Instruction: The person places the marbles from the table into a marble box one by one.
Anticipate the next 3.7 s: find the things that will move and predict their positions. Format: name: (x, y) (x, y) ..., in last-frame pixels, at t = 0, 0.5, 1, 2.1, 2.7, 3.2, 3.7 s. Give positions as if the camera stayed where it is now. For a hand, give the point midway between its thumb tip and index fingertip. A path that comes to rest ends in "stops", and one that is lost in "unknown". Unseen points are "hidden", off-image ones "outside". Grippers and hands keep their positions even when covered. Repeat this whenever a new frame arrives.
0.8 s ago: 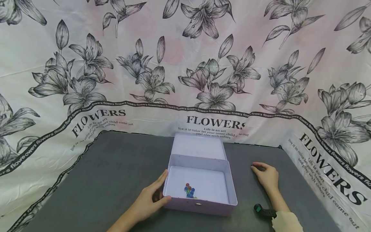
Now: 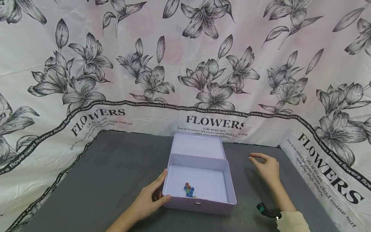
blue glass marble: (249, 157) (243, 147) (224, 146) (187, 158) (186, 170) (190, 182) (190, 182)
right hand: (252, 155) (246, 147) (227, 145) (191, 157) (189, 169) (189, 169) (204, 160)

